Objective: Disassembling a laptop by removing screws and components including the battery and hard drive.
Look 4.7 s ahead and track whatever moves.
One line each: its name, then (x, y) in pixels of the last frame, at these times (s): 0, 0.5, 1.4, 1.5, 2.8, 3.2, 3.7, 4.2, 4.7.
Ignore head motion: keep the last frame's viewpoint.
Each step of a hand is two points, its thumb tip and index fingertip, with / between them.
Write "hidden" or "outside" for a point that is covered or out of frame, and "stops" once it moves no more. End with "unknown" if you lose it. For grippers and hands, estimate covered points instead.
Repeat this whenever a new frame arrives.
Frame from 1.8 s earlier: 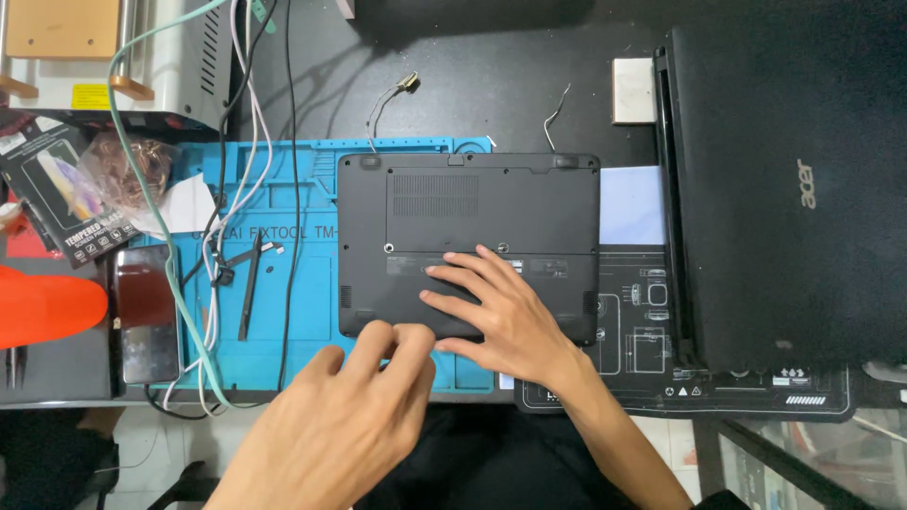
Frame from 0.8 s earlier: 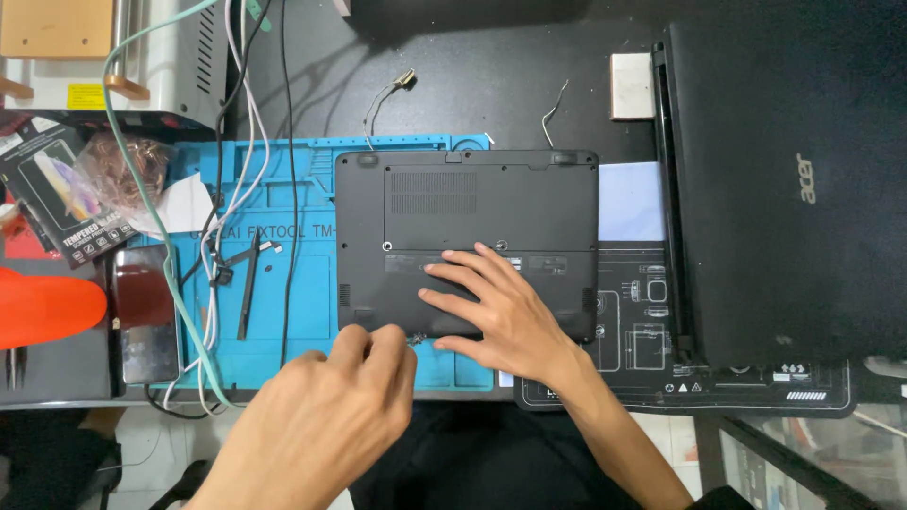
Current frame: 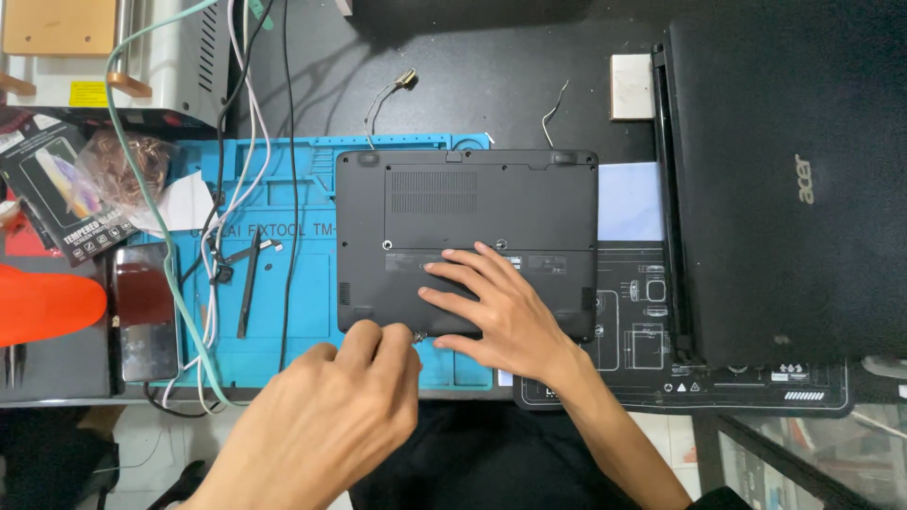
black-handled screwdriver: hidden hidden hidden hidden hidden (383, 361) (377, 363) (357, 329) (348, 335)
cluster of small black screws: (419, 337) hidden hidden hidden hidden hidden hidden (433, 319) (435, 319)
left hand: (386, 400)/(379, 371) (388, 399)/(394, 357) (395, 397)/(393, 375) (381, 392)/(373, 379) (404, 407)/(405, 369) (383, 390)/(381, 362) (385, 390)/(382, 355) (335, 362)/(311, 342) (325, 347)/(307, 341)
right hand: (435, 349)/(422, 294) (439, 347)/(423, 293) (439, 348)/(423, 294) (437, 350)/(423, 293) (439, 347)/(423, 292) (442, 347)/(423, 293) (440, 347)/(426, 293) (451, 326)/(450, 317) (464, 310)/(446, 288)

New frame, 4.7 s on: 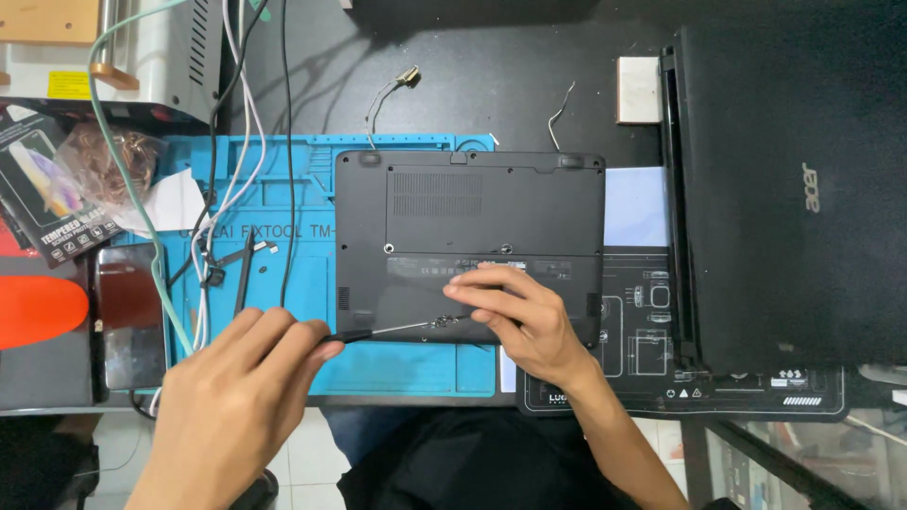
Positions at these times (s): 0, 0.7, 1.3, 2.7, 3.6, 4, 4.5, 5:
black-handled screwdriver: (357, 336) (366, 340) (367, 333) (350, 331) (353, 372) (382, 369) (396, 385) (405, 372)
cluster of small black screws: (445, 322) (449, 323) (453, 315) (442, 301) (399, 350) (408, 348) (417, 346) (417, 346)
left hand: (334, 348)/(315, 341) (344, 345)/(324, 349) (348, 341)/(325, 343) (322, 341)/(307, 340) (340, 403)/(316, 391) (350, 417)/(341, 391) (410, 421)/(385, 398) (376, 403)/(354, 379)
right hand: (471, 312)/(454, 290) (459, 332)/(461, 318) (472, 315)/(474, 309) (479, 297)/(479, 289) (465, 310)/(463, 274) stops

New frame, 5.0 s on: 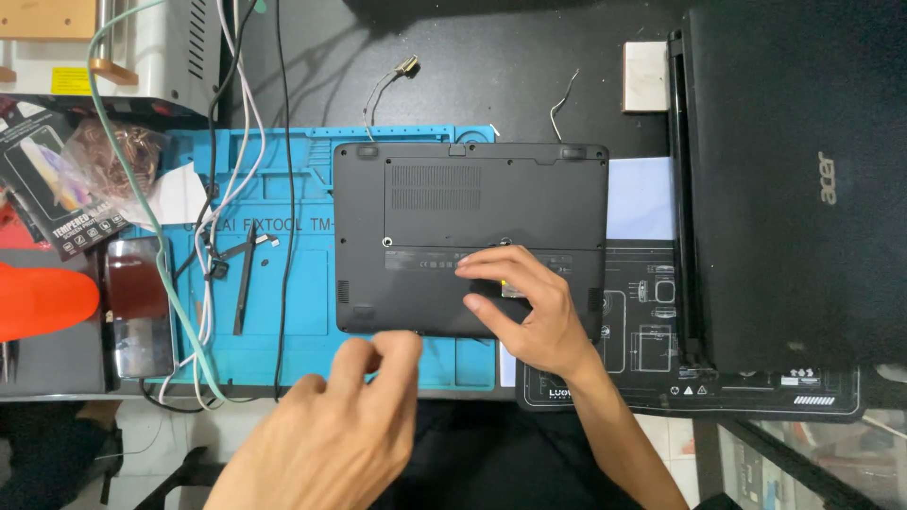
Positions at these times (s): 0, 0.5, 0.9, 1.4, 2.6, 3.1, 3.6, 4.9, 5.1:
black-handled screwdriver: (406, 370) (415, 357) hidden hidden (360, 366) (360, 377) (359, 347) stops
cluster of small black screws: (419, 343) (420, 343) hidden hidden hidden (418, 344) (424, 326) (457, 321) (456, 319)
left hand: (377, 402)/(355, 377) (417, 430)/(390, 404) (386, 407)/(376, 382) (396, 408)/(391, 372) (370, 395)/(370, 371) (371, 399)/(375, 367) (338, 384)/(301, 370) (341, 356)/(326, 336) (346, 354)/(328, 331)
right hand: (471, 300)/(467, 273) (470, 302)/(466, 277) (473, 299)/(469, 284) (472, 296)/(470, 282) (477, 295)/(470, 283) (477, 299)/(472, 286) (472, 304)/(470, 288) (468, 327)/(468, 309) (468, 323)/(468, 307)

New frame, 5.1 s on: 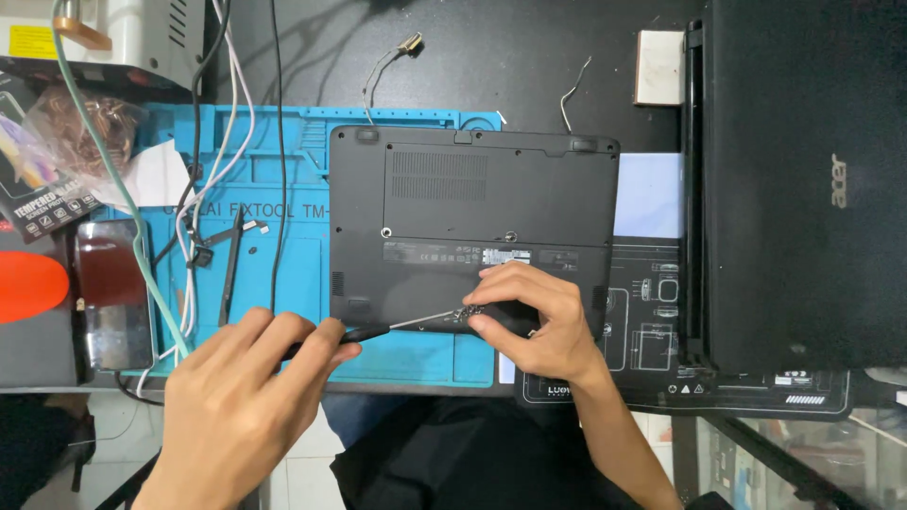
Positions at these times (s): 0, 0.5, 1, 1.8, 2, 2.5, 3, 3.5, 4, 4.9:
left hand: (350, 346)/(331, 323) (347, 352)/(328, 325) (333, 351)/(330, 319) (344, 345)/(331, 321) (342, 345)/(332, 319) (345, 348)/(338, 319) (351, 346)/(340, 324) (362, 347)/(343, 333) (369, 346)/(348, 337) (339, 347)/(317, 336)
right hand: (474, 317)/(475, 301) (480, 315)/(470, 303) (472, 322)/(479, 305) (471, 322)/(478, 308) (475, 322)/(479, 310) (475, 324)/(481, 309) (472, 322)/(481, 309) (478, 314)/(486, 303) (469, 323)/(468, 308) (501, 303)/(512, 294)

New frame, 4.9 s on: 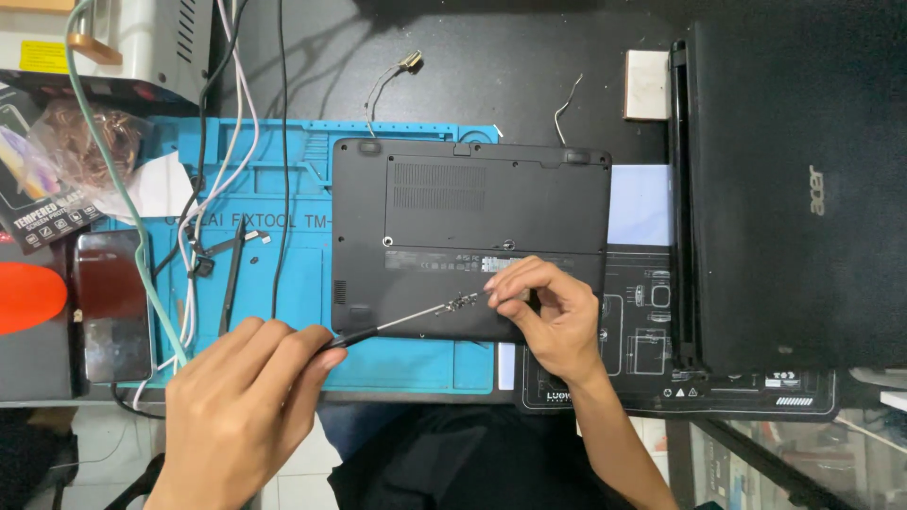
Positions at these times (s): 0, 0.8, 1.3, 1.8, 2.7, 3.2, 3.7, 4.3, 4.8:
black-handled screwdriver: (359, 336) (456, 317) (481, 306) (508, 321) (546, 390) (565, 367) (556, 372) (543, 379) (492, 322)
cluster of small black screws: (461, 302) (532, 319) (536, 320) (544, 321) (565, 344) (575, 344) (564, 336) (573, 340) (569, 313)
left hand: (340, 349)/(319, 338) (431, 343)/(423, 318) (430, 340)/(455, 305) (453, 361)/(460, 338) (561, 431)/(537, 407) (557, 422)/(547, 391) (527, 403)/(499, 391) (543, 421)/(531, 378) (477, 347)/(460, 314)
right hand: (496, 306)/(507, 297) (540, 319)/(553, 307) (536, 323)/(544, 315) (537, 324)/(547, 316) (562, 295)/(557, 287) (558, 296)/(556, 286) (560, 294)/(557, 284) (563, 295)/(557, 287) (565, 322)/(550, 306)

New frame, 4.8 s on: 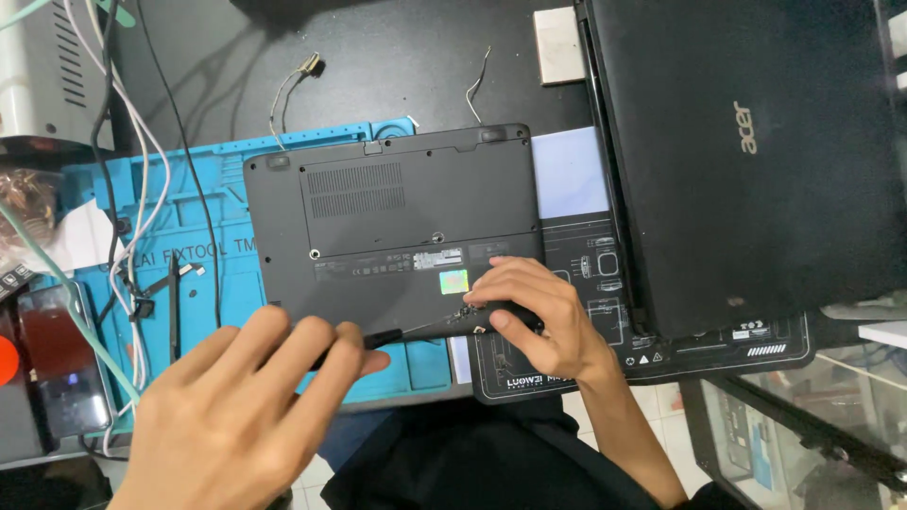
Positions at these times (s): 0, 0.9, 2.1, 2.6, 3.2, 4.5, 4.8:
black-handled screwdriver: (380, 339) (368, 343) (362, 342) (358, 340) (347, 346) (357, 348) (389, 346)
cluster of small black screws: (462, 313) (459, 321) (459, 316) (448, 314) (443, 316) (448, 321) (454, 320)
left hand: (368, 368)/(341, 338) (362, 355)/(338, 337) (349, 354)/(323, 341) (347, 352)/(322, 342) (333, 356)/(309, 349) (346, 374)/(331, 353) (355, 403)/(358, 373)
right hand: (494, 315)/(474, 301) (482, 313)/(474, 300) (483, 314)/(491, 303) (484, 310)/(485, 298) (485, 309)/(491, 295) (471, 309)/(469, 293) (470, 309)/(469, 296)

